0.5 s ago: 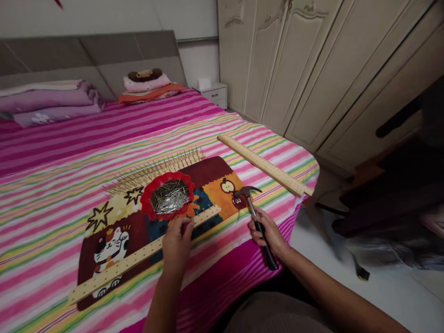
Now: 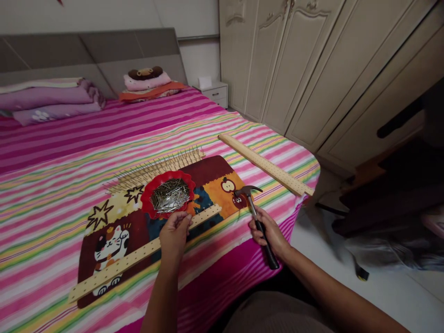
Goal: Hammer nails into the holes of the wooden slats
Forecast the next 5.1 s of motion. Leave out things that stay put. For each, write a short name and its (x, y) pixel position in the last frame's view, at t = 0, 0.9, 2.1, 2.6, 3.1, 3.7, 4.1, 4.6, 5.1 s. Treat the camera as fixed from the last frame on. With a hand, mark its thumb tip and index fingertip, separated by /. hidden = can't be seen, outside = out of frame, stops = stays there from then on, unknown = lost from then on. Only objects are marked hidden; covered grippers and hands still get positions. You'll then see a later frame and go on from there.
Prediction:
claw hammer with black grip: (257, 223) (225, 229) (234, 218) (252, 220) (252, 220) (253, 220) (253, 220) (252, 220) (241, 227)
metal nail: hidden hidden hidden hidden (163, 195) (184, 219) (181, 220) (184, 219) (187, 218)
left hand: (192, 214)/(188, 215) (192, 220)/(194, 220) (193, 219)/(195, 219) (163, 199)/(167, 196) (161, 194)/(165, 196) (186, 222)/(184, 218) (184, 219)/(182, 219) (185, 219)/(184, 217) (187, 220)/(187, 222)
right hand: (255, 216)/(252, 207) (225, 233)/(212, 219) (230, 217)/(225, 200) (249, 215)/(248, 205) (250, 214)/(248, 205) (251, 215)/(247, 204) (251, 215)/(248, 205) (251, 215)/(248, 205) (238, 223)/(232, 207)

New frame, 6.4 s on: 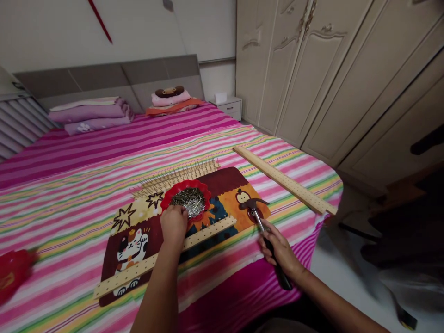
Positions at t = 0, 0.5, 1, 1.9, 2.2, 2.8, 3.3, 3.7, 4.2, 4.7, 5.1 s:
claw hammer with black grip: (265, 237) (265, 236) (265, 236) (265, 236) (265, 236) (266, 237) (263, 238) (230, 249) (245, 238) (267, 239) (266, 238)
metal nail: hidden (183, 211) (182, 225) (189, 234) (189, 233) (194, 228) (196, 230) (196, 232) (195, 232) hidden hidden
left hand: (184, 210)/(185, 211) (181, 210)/(182, 214) (177, 226)/(174, 230) (185, 237)/(182, 239) (186, 234)/(184, 237) (192, 227)/(191, 230) (196, 230)/(195, 230) (195, 234)/(196, 233) (195, 234)/(197, 234) (182, 215)/(184, 215) (183, 213)/(181, 213)
right hand: (263, 231)/(259, 220) (264, 231)/(259, 219) (262, 231)/(258, 220) (263, 232)/(259, 219) (263, 232)/(259, 220) (263, 232)/(259, 220) (262, 235)/(257, 220) (230, 251)/(214, 236) (241, 234)/(232, 216) (265, 233)/(261, 221) (265, 232)/(261, 221)

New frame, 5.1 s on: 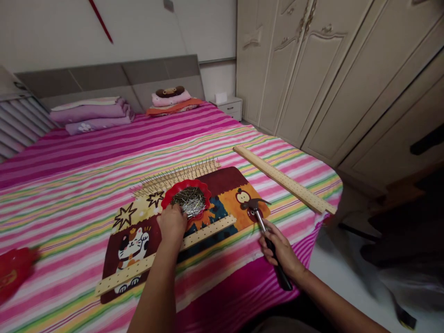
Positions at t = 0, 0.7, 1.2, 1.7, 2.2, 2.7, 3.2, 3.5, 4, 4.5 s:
claw hammer with black grip: (266, 237) (266, 237) (267, 238) (267, 237) (266, 238) (242, 246) (222, 247) (264, 240) stops
metal nail: hidden (178, 220) (186, 238) (188, 236) (187, 234) (189, 234) (190, 235) hidden hidden hidden
left hand: (183, 212)/(181, 212) (177, 223)/(178, 223) (182, 240)/(183, 247) (184, 237)/(185, 243) (188, 236)/(188, 235) (190, 235)/(190, 240) (189, 237)/(190, 240) (185, 237)/(187, 234) (188, 213)/(188, 215) (184, 212)/(185, 214)
right hand: (265, 231)/(261, 220) (264, 232)/(260, 220) (264, 232)/(261, 220) (265, 231)/(261, 219) (263, 232)/(260, 220) (241, 246)/(232, 228) (220, 249)/(206, 233) (261, 232)/(257, 218) (264, 232)/(260, 222) (264, 232)/(260, 221)

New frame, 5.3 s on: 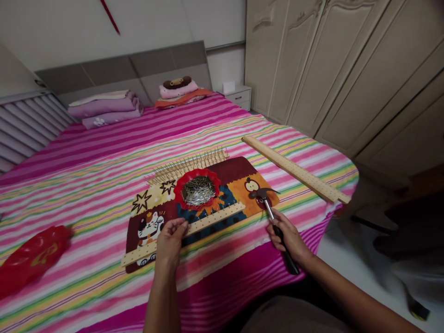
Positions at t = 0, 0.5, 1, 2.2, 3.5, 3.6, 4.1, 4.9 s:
claw hammer with black grip: (275, 227) (275, 226) (256, 229) (273, 222) (273, 224) (273, 224) (274, 223) (219, 240)
left hand: (188, 221)/(183, 221) (192, 220)/(189, 220) (193, 222)/(192, 222) (195, 201)/(198, 200) (179, 233)/(181, 235) (179, 233)/(181, 236) (182, 225)/(182, 223) (186, 225)/(181, 220)
right hand: (273, 219)/(269, 209) (273, 219)/(269, 209) (254, 226)/(245, 213) (271, 217)/(267, 207) (271, 218)/(267, 206) (271, 218)/(267, 206) (272, 217)/(268, 207) (218, 242)/(203, 231)

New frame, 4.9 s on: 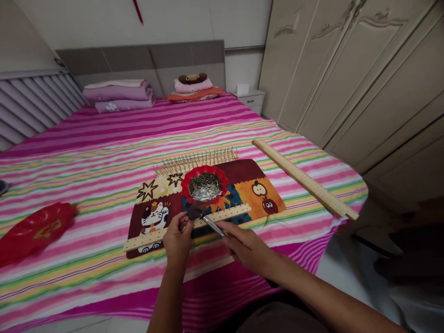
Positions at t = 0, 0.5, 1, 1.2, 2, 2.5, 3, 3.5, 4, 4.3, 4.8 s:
claw hammer with black grip: (226, 237) (233, 227) (283, 228) (284, 229) (285, 229) (285, 229) (286, 229) (286, 228) (235, 237) (211, 235) (278, 228)
metal nail: hidden hidden hidden hidden (191, 198) (178, 226) (183, 224) (186, 221) (185, 222) (184, 222) hidden
left hand: (191, 219)/(186, 213) (191, 219)/(185, 213) (192, 203)/(192, 201) (201, 197)/(202, 199) (188, 201)/(188, 202) (175, 228)/(177, 232) (179, 222)/(180, 226) (187, 222)/(186, 224) (185, 222)/(185, 224) (185, 223)/(185, 227) (179, 216)/(180, 212)
right hand: (225, 239)/(211, 226) (232, 225)/(221, 212) (282, 219)/(280, 211) (282, 219)/(279, 210) (282, 220)/(280, 212) (281, 220)/(280, 214) (282, 220)/(282, 215) (281, 220)/(281, 216) (234, 236)/(221, 219) (206, 234)/(189, 223) (275, 220)/(272, 207)

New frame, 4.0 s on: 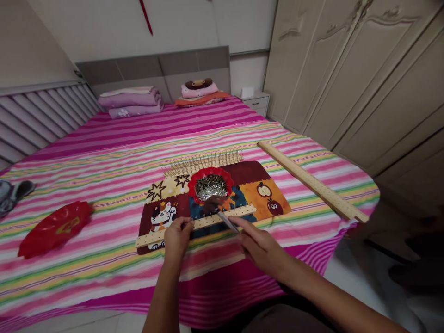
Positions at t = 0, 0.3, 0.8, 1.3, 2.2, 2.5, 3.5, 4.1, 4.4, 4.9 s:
claw hammer with black grip: (240, 235) (217, 233) (283, 229) (289, 232) (290, 233) (291, 233) (283, 234) (214, 235) (215, 235) (213, 229)
metal nail: hidden hidden hidden hidden (179, 215) (182, 222) stops
left hand: (192, 221)/(192, 223) (192, 222)/(192, 226) (186, 215)/(187, 211) (212, 199)/(212, 199) (180, 215)/(176, 216) (183, 221)/(178, 220) (185, 223)/(186, 225) stops
right hand: (239, 234)/(227, 218) (212, 232)/(196, 221) (280, 221)/(278, 208) (288, 223)/(285, 213) (286, 225)/(284, 213) (286, 225)/(285, 214) (279, 225)/(277, 211) (212, 234)/(199, 221) (214, 233)/(198, 221) (212, 228)/(198, 217)

